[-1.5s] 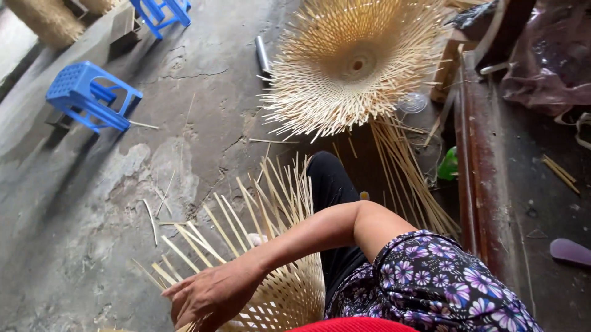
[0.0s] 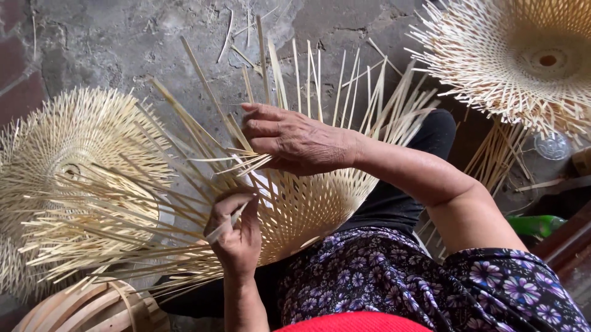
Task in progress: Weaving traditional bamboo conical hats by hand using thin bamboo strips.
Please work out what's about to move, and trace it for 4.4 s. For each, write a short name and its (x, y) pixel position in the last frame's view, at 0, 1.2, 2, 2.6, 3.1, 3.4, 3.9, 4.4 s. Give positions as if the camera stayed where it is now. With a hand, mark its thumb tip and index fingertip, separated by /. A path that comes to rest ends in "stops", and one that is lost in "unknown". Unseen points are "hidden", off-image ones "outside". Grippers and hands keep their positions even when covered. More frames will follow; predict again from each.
partly woven bamboo hat: (291, 203) (292, 200) (295, 199) (303, 203) (309, 201) (305, 205) (308, 202) (305, 208)
left hand: (255, 197)/(247, 195) (246, 186)/(219, 163) (249, 196)/(241, 194) (265, 193)/(253, 186) (276, 194)/(275, 191) (270, 188)/(262, 182) (276, 196)/(278, 185) (262, 189)/(250, 186)
right hand: (259, 169)/(257, 154) (275, 149)/(276, 142) (271, 157)/(275, 144) (265, 164)/(269, 150) (270, 174)/(255, 158) (272, 163)/(261, 163) (271, 181)/(251, 159) (275, 176)/(260, 178)

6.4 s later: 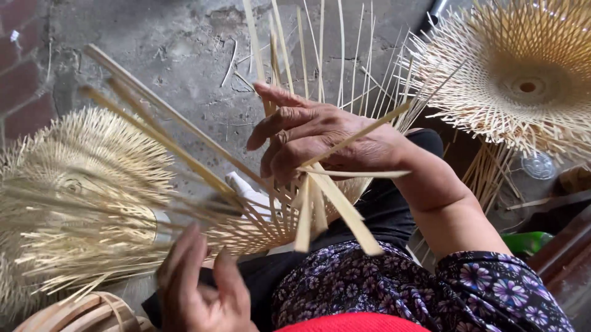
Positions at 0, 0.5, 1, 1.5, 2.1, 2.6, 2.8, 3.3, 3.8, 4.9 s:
partly woven bamboo hat: (286, 207) (309, 205) (314, 206) (309, 208) (305, 203) (300, 209) (299, 209) (300, 207) (295, 211) (302, 215)
left hand: (231, 245)/(203, 237) (271, 206)/(264, 207) (286, 203)/(284, 198) (276, 199)/(265, 198) (252, 205)/(240, 191) (250, 208)/(219, 184) (254, 204)/(225, 179) (253, 198)/(250, 197) (263, 200)/(253, 189) (267, 198)/(257, 195)
right hand: (288, 175)/(282, 181) (281, 166)/(274, 156) (272, 176)/(257, 154) (269, 167)/(261, 156) (270, 162)/(269, 159) (289, 173)/(287, 170) (284, 167)/(284, 163) (277, 163)/(277, 157) (274, 176)/(260, 162) (278, 192)/(267, 184)

